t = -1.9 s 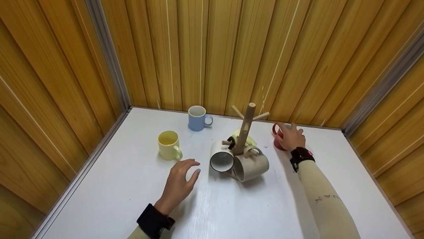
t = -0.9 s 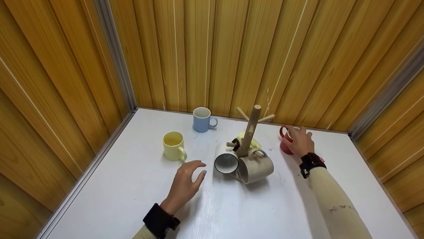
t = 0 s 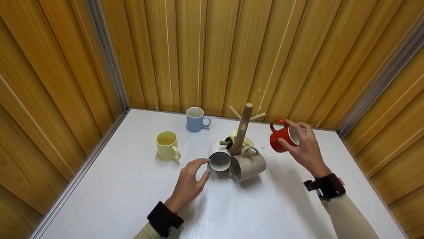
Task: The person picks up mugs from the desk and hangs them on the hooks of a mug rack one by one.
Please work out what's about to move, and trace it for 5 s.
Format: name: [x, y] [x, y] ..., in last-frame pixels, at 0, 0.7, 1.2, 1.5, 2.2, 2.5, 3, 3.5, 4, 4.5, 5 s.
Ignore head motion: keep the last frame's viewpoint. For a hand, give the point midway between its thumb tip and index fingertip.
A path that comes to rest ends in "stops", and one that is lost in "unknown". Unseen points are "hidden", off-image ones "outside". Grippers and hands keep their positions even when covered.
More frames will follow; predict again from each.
red mug: [282, 138] [277, 147] [266, 156] [254, 162] [240, 162] [241, 157] [244, 154] [245, 150] [245, 146] [245, 144] [244, 143]
left hand: [213, 168] [224, 164] [238, 165] [242, 165] [238, 165] [238, 162] [241, 158] [242, 152] [242, 149] [241, 146] [241, 145]
right hand: [287, 133] [282, 144] [272, 154] [261, 160] [248, 161] [256, 156] [255, 155] [255, 150] [255, 146] [253, 141] [254, 140]

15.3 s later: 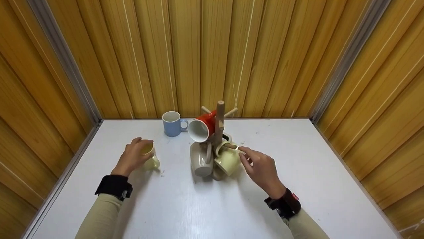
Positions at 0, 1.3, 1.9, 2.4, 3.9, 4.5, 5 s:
pale yellow mug: [150, 159] [152, 159] [158, 152] [171, 153] [218, 158] [223, 155] [226, 150]
left hand: [156, 150] [157, 148] [157, 142] [162, 143] [208, 149] [217, 158] [221, 154]
right hand: [243, 154] [250, 162] [245, 162] [232, 159] [230, 162] [236, 157] [239, 150]

